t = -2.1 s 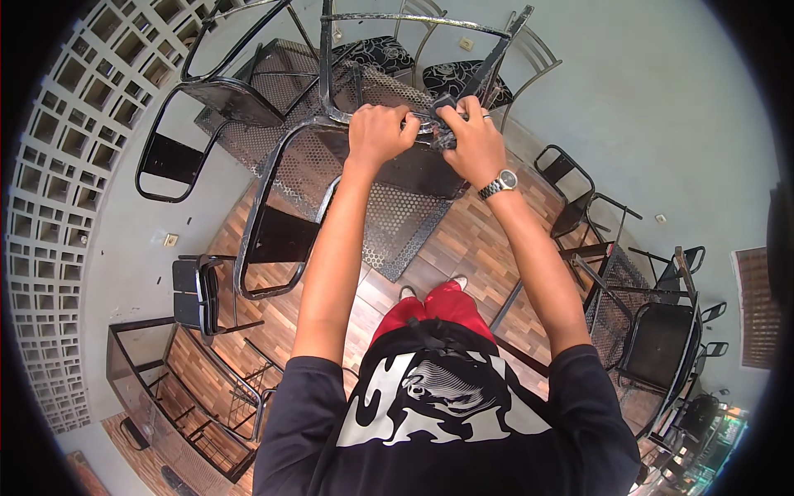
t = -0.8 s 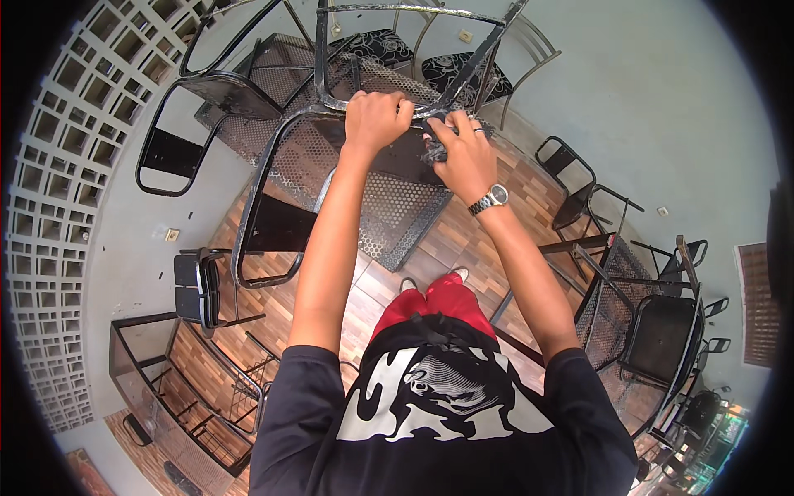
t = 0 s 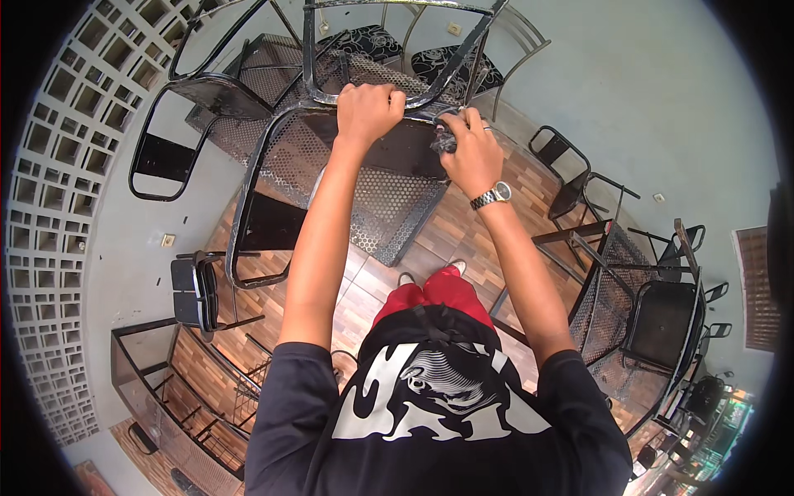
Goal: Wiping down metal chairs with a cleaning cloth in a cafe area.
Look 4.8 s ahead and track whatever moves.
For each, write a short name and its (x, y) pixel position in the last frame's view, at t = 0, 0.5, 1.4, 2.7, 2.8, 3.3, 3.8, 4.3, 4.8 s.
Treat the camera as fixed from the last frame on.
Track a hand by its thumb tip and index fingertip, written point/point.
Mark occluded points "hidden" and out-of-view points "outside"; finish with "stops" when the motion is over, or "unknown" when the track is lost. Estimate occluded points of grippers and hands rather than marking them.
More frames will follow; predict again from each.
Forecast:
dark checked cleaning cloth: (444, 136) (442, 137) (441, 137) (436, 173) (430, 170) (429, 178) (430, 177) (439, 178) (441, 168)
black metal chair with chipped paint: (340, 128) (344, 128) (351, 129) (363, 132) (364, 132) (370, 128) (370, 127) (372, 122) (366, 122)
left hand: (393, 91)/(387, 99) (391, 92)/(385, 99) (426, 106)/(412, 91) (436, 116)/(420, 77) (435, 117)/(420, 78) (448, 138)/(447, 132) (446, 136)/(444, 130) (432, 124)/(432, 91) (429, 124)/(418, 82)
right hand: (447, 147)/(442, 122) (441, 149)/(439, 122) (440, 142)/(445, 120) (449, 151)/(456, 137) (448, 151)/(453, 138) (444, 159)/(449, 145) (441, 159)/(448, 143) (442, 160)/(452, 146) (439, 153)/(450, 132)

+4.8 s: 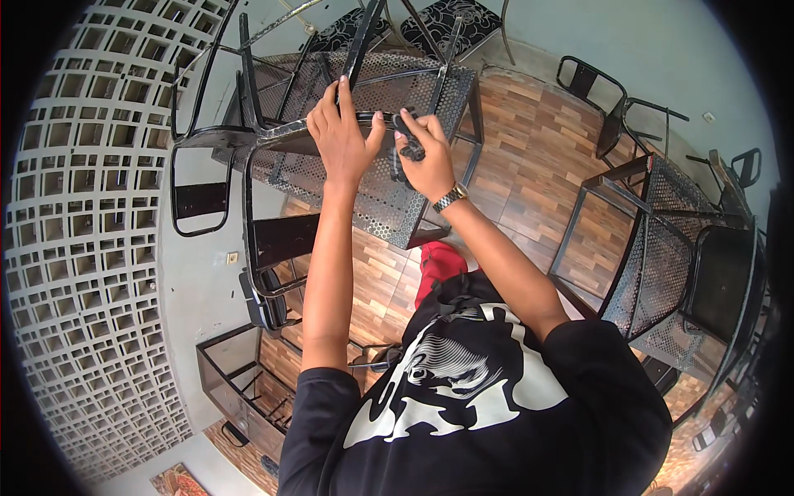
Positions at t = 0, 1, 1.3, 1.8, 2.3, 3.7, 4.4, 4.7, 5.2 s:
dark checked cleaning cloth: (407, 149) (402, 129) (384, 123) (372, 117) (379, 111) (371, 90) (378, 52) (363, 50) (356, 68)
black metal chair with chipped paint: (310, 136) (305, 140) (297, 144) (296, 141) (299, 149) (305, 139) (315, 129) stops
left hand: (378, 111)/(344, 78) (359, 105)/(345, 77) (348, 106)/(342, 77) (338, 113)/(334, 90) (337, 124)/(334, 89) (340, 112)/(337, 99) (335, 108)/(334, 119) (335, 104)/(336, 114) (352, 81)/(343, 111)
right hand: (401, 135)/(405, 109) (390, 127)/(392, 112) (385, 128)/(379, 105) (380, 123)/(371, 104) (391, 120)/(371, 101) (371, 79)/(348, 66) (361, 51)/(359, 44) (351, 50)/(354, 42) (346, 69)/(347, 58)

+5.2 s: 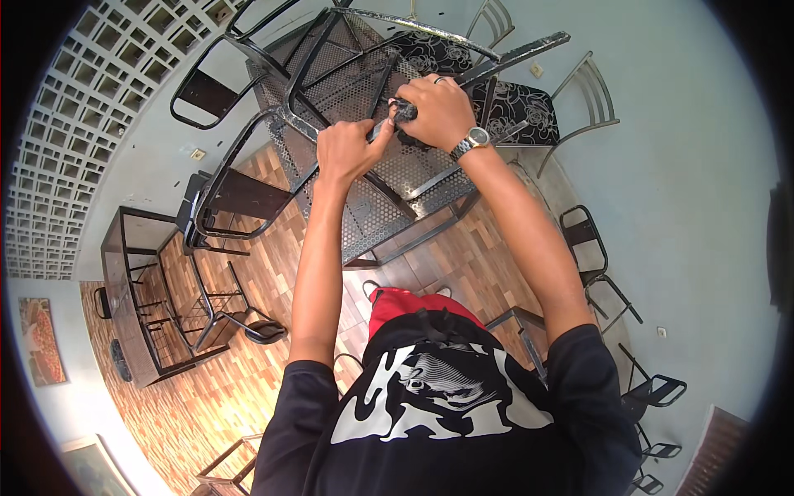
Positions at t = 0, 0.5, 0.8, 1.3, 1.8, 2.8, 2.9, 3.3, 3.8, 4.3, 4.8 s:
dark checked cleaning cloth: (404, 115) (355, 132) (422, 112) (399, 126) (392, 128) (404, 121) (427, 112) (410, 106) (402, 123) (403, 107) (364, 121)
black metal chair with chipped paint: (337, 136) (309, 142) (309, 144) (323, 141) (323, 140) (317, 135) (317, 135) (310, 135) (319, 135) (305, 144) (297, 153)
left hand: (392, 124)/(367, 139) (331, 125)/(322, 138) (344, 119)/(336, 133) (362, 109)/(353, 126) (366, 108)/(361, 119) (366, 108)/(361, 127) (369, 108)/(363, 125) (374, 110)/(367, 125) (364, 112)/(354, 124) (341, 117)/(333, 127) (328, 134)/(333, 132)
right hand: (396, 110)/(405, 101) (359, 127)/(359, 115) (411, 104)/(417, 92) (409, 128)/(395, 100) (401, 132)/(391, 99) (396, 111)/(401, 104) (411, 104)/(419, 98) (390, 101)/(412, 101) (403, 116)/(400, 105) (394, 105)/(403, 98) (353, 115)/(372, 111)

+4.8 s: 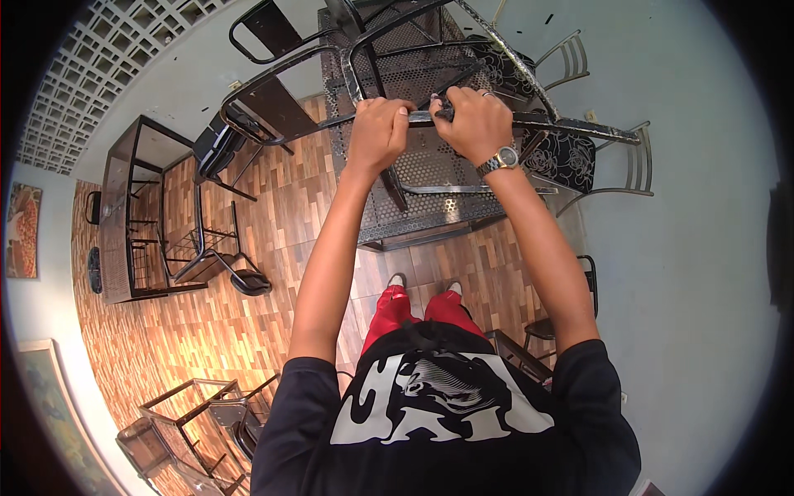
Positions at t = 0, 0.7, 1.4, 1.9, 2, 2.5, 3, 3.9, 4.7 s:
dark checked cleaning cloth: (444, 110) (465, 114) (433, 116) (486, 124) (495, 123) (438, 117) (428, 124) (551, 123) (583, 120)
black metal chair with chipped paint: (370, 117) (384, 112) (376, 114) (388, 116) (388, 117) (382, 117) (382, 120) (434, 119) (444, 114)
left hand: (407, 110)/(410, 109) (409, 106)/(405, 107) (410, 108)/(404, 111) (408, 108)/(403, 107) (407, 110)/(403, 107) (408, 112)/(404, 109) (405, 112)/(402, 108) (521, 93)/(521, 71) (574, 133)/(561, 113)
right hand: (436, 101)/(455, 105) (457, 107)/(470, 104) (433, 108)/(443, 105) (484, 115)/(486, 103) (490, 111)/(496, 104) (435, 110)/(445, 105) (433, 124)/(431, 106) (574, 97)/(564, 87) (588, 104)/(592, 107)

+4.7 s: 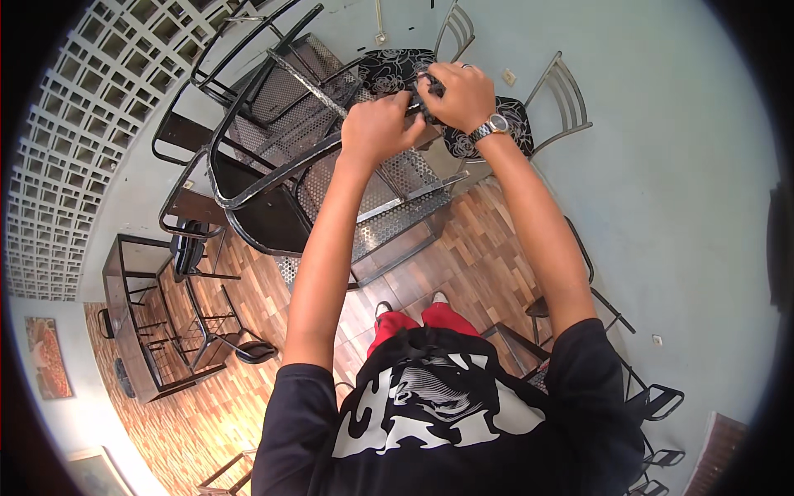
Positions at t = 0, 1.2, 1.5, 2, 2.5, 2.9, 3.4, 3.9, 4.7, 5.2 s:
dark checked cleaning cloth: (429, 97) (381, 127) (404, 135) (405, 136) (391, 138) (386, 134) (396, 133) (401, 138) (397, 141) (393, 132)
black metal chair with chipped paint: (283, 174) (264, 183) (255, 188) stops
left hand: (423, 116)/(403, 104) (377, 150)/(369, 129) (373, 151)/(362, 130) (371, 145)/(361, 130) (371, 148)/(365, 129) (371, 148)/(364, 128) (372, 147)/(364, 127) (369, 149)/(363, 129) (369, 149)/(360, 128) (361, 151)/(362, 129)
right hand: (423, 78)/(434, 77) (377, 117)/(396, 116) (397, 118)/(413, 115) (398, 117)/(417, 114) (388, 120)/(401, 114) (389, 113)/(406, 115) (400, 111)/(418, 112) (400, 112)/(418, 113) (396, 135)/(403, 124) (376, 102)/(401, 94)

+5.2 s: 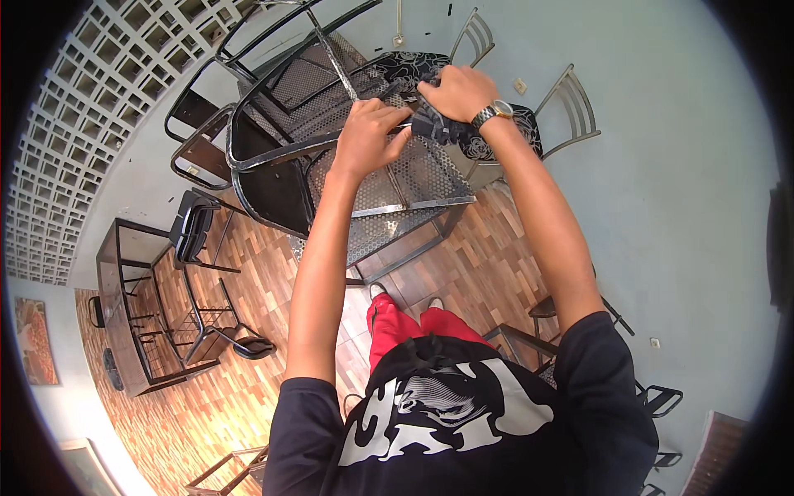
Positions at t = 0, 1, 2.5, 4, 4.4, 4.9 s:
dark checked cleaning cloth: (434, 119) (436, 125) (449, 124) (393, 135) (401, 132) (395, 130)
black metal chair with chipped paint: (293, 155) (298, 156) (294, 156) (283, 165) stops
left hand: (406, 132)/(409, 111) (414, 131)/(407, 115) (411, 131)/(409, 113) (378, 153)/(374, 97) stops
right hand: (424, 88)/(443, 86) (431, 120)/(438, 110) (438, 116)/(452, 109) (389, 119)/(403, 105) (406, 127)/(395, 105) (389, 118)/(404, 103)

